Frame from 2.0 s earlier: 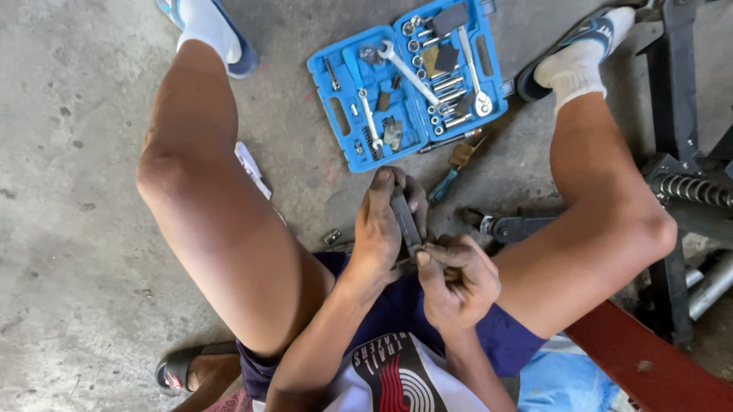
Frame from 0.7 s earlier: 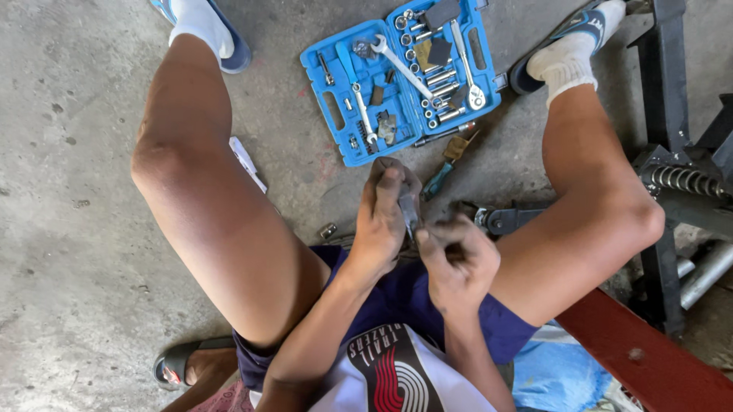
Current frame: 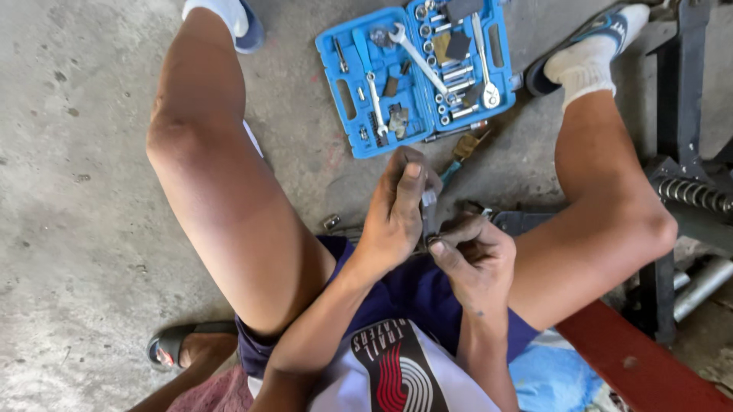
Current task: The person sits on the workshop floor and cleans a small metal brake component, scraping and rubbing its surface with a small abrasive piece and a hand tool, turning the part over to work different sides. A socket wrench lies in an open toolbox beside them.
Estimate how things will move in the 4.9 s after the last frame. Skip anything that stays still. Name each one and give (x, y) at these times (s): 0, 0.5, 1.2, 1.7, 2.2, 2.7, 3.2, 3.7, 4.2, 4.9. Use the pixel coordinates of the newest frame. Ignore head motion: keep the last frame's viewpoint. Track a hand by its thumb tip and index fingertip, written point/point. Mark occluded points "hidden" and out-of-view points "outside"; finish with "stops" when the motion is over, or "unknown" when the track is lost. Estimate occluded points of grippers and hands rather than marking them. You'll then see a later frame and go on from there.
dark brake pad: (427, 213) (433, 212) (424, 221) (425, 214) (429, 217) (418, 207) (402, 191) (441, 200) (442, 207) (426, 197)
small dark abrasive scrap: (432, 239) (438, 207) (436, 209) hidden hidden hidden hidden hidden (454, 202) (425, 213)
left hand: (412, 165)/(423, 181) (417, 167)/(427, 183) (419, 168)/(426, 184) (413, 161)/(427, 180) (419, 160)/(432, 179) (402, 160)/(416, 179) (372, 143)/(384, 149) (411, 160)/(451, 152) (421, 182)/(445, 185) (397, 168)/(433, 168)
right hand: (433, 241)/(443, 243) (433, 220)/(446, 224) (442, 214)/(452, 216) (442, 209)/(451, 212) (444, 234)/(460, 236) (423, 249)/(439, 250) (446, 223)/(446, 218) (465, 230)/(471, 232) (456, 214)/(466, 222) (433, 212)/(446, 212)

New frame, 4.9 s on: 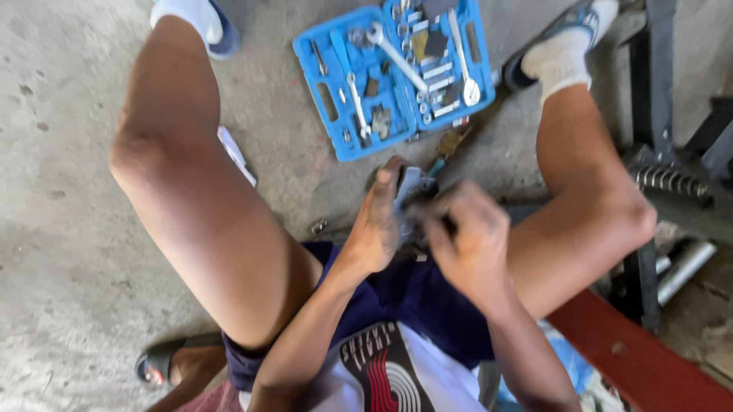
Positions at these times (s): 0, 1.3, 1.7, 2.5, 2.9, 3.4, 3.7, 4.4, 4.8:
dark brake pad: (410, 197) (368, 128) hidden hidden hidden (360, 130) stops
black and yellow sandpaper piece: (435, 44) (435, 44) (435, 44) (438, 42) (437, 76) (436, 122) (411, 123) (491, 108) (460, 108)
left hand: (380, 169)/(417, 168) (372, 105)/(368, 96) (391, 128)/(404, 97) (462, 61)/(471, 26) (449, 32)/(465, 15) (445, 117)/(450, 99) (441, 119)/(443, 102) (470, 98)/(470, 79) (465, 110)/(466, 105)
right hand: (418, 212)/(431, 211) (445, 165)/(443, 156) (451, 163)/(446, 151) (491, 141)/(476, 130) (511, 128)/(501, 112) (444, 145)/(479, 80) (447, 155)/(467, 105) (505, 88)/(502, 85) (468, 123)/(482, 105)

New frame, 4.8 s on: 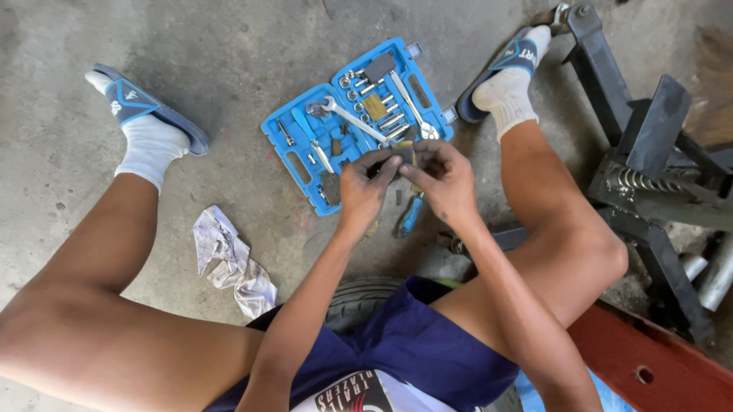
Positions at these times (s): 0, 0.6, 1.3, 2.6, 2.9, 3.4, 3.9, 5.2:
light gray brake pad: (354, 177) (354, 177) (354, 177) (354, 177) (354, 177) (354, 177) (363, 165) (375, 244)
black and yellow sandpaper piece: (401, 154) (397, 183) (403, 164) (365, 150) (387, 163) (401, 151) (387, 168) (378, 256)
left hand: (396, 157)/(399, 152) (391, 166)/(395, 175) (389, 173)/(389, 156) (382, 130)/(381, 126) (393, 150)/(395, 148) (356, 175)/(360, 144) (374, 145)/(376, 138) (362, 204)/(373, 214)
right hand: (405, 167)/(415, 149) (409, 177)/(406, 185) (416, 165)/(412, 168) (408, 147)/(411, 122) (370, 161)/(376, 138) (394, 148)/(388, 136) (388, 162)/(391, 154) (394, 271)/(388, 256)

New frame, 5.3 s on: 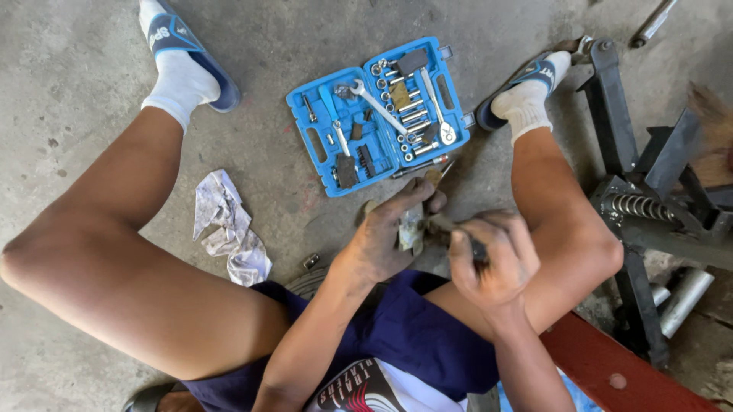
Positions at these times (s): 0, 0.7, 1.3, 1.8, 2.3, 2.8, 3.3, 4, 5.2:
light gray brake pad: (410, 228) (395, 233) (395, 223) (385, 220) (377, 219) (359, 214) (359, 213) (386, 215) (450, 217)
black and yellow sandpaper piece: (438, 229) hidden hidden hidden hidden hidden hidden (398, 206) (418, 200)
left hand: (423, 187)/(430, 188) (408, 191)/(416, 192) (399, 184)/(409, 183) (389, 175)/(406, 185) (378, 171)/(391, 187) (362, 173)/(376, 190) (358, 174)/(369, 187) (399, 209)/(391, 196) (411, 196)/(410, 191)
right hand: (459, 224)/(466, 221) (410, 228)/(408, 220) (412, 223)/(405, 214) (410, 214)/(402, 208) (388, 224)/(386, 220) (366, 223)/(365, 216) (369, 223)/(369, 216) (416, 216)/(417, 209) (438, 216)/(437, 186)

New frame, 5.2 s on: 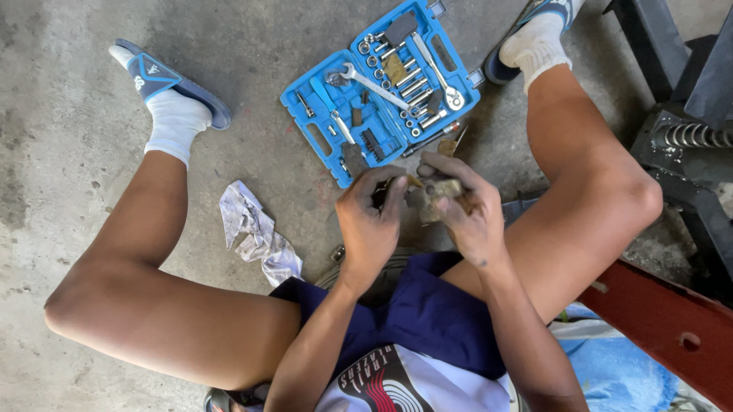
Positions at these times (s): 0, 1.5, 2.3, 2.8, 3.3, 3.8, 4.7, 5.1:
light gray brake pad: (439, 197) (443, 175) (436, 170) (432, 170) (431, 171) (438, 172) (428, 179) (406, 169)
black and yellow sandpaper piece: (410, 182) hidden hidden hidden hidden (400, 180) (371, 149) (371, 192)
left hand: (402, 180)/(401, 174) (424, 173)/(420, 166) (423, 170)/(420, 164) (416, 174)/(415, 166) (415, 172)/(415, 165) (396, 177)/(395, 167) (383, 146)/(383, 141) (388, 185)/(389, 183)
right hand: (430, 197)/(427, 164) (463, 168)/(454, 163) (447, 171)/(444, 168) (444, 170)/(439, 174) (443, 169)/(437, 173) (457, 163)/(452, 179) (447, 166)/(429, 184) (419, 167)/(422, 149)

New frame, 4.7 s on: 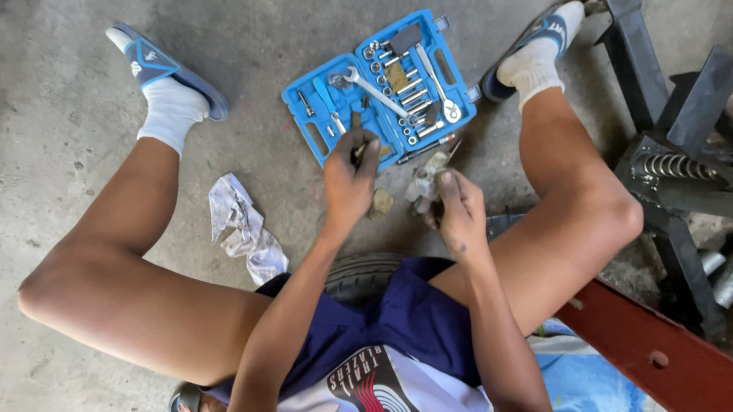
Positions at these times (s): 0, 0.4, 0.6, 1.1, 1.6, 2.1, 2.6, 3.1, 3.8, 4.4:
light gray brake pad: (425, 184) (404, 172) (400, 169) (394, 172) (388, 171) (387, 175) (384, 177) (404, 167) (382, 185) (377, 185)
black and yellow sandpaper piece: (371, 151) (368, 193) (362, 195) (363, 200) (375, 201) (392, 197) (409, 193) (413, 180) hidden hidden
left hand: (384, 149)/(384, 144) (386, 187)/(387, 185) (382, 186)/(382, 189) (376, 190)/(374, 188) (371, 184)/(374, 186) (378, 193)/(379, 185) (365, 189)/(368, 191) (387, 177)/(394, 176) (372, 180)/(375, 181) (365, 180)/(373, 187)
right hand: (445, 174)/(425, 190) (418, 172)/(422, 154) (406, 181)/(419, 166) (408, 176)/(414, 172) (419, 189)/(421, 183) (390, 202)/(384, 187) (411, 197)/(411, 188) (421, 176)/(433, 170) (393, 178)/(396, 168) (388, 180)/(388, 167)

